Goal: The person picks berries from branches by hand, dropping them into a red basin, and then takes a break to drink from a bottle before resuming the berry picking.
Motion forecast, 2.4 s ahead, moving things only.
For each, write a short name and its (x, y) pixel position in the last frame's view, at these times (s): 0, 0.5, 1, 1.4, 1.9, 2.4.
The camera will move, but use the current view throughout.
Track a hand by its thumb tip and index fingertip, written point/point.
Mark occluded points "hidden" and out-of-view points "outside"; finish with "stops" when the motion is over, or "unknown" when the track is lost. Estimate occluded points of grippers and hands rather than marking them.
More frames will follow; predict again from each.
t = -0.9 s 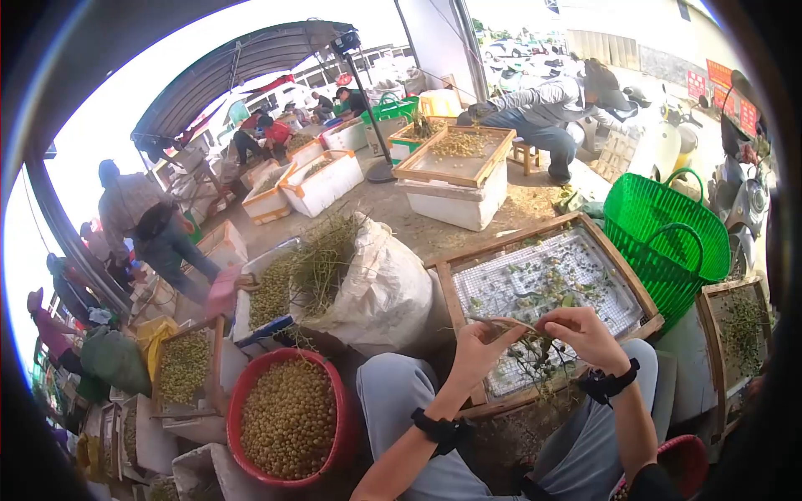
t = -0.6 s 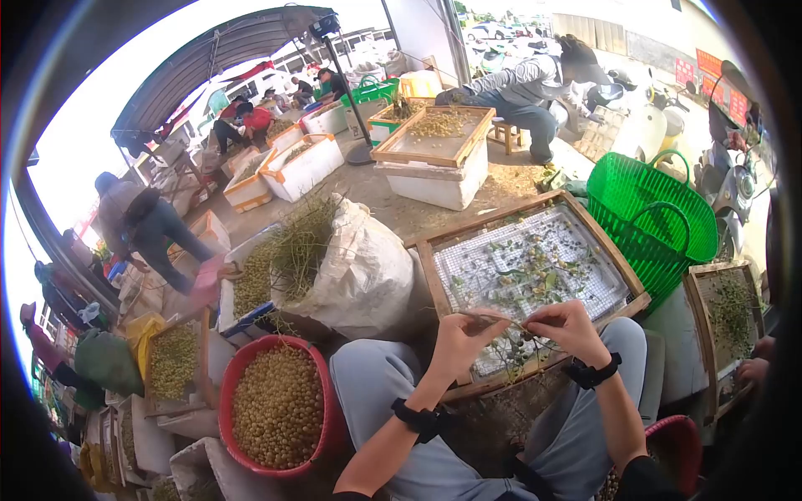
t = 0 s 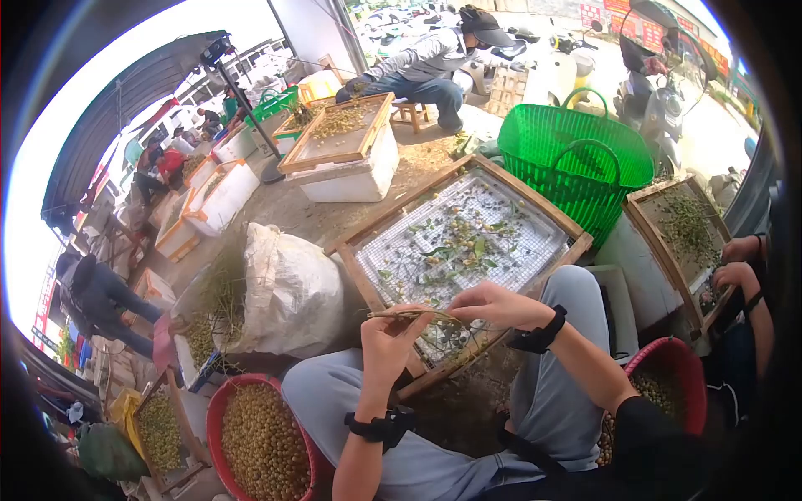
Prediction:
leafy green berry branch: (434, 319) (437, 312) (432, 308) (448, 312) (469, 323) (448, 337)
small green berry: hidden hidden (487, 256) (559, 264) (529, 294) hidden
left hand: (429, 316)/(427, 310) (427, 311)/(425, 305) (403, 303)/(401, 297) (409, 306)/(409, 299) (450, 315)/(449, 305) (457, 331)/(452, 315)
right hand: (454, 314)/(452, 319) (463, 301)/(458, 296) (494, 262)/(487, 247) (572, 260)/(558, 257) (536, 286)/(535, 287) (461, 309)/(469, 313)

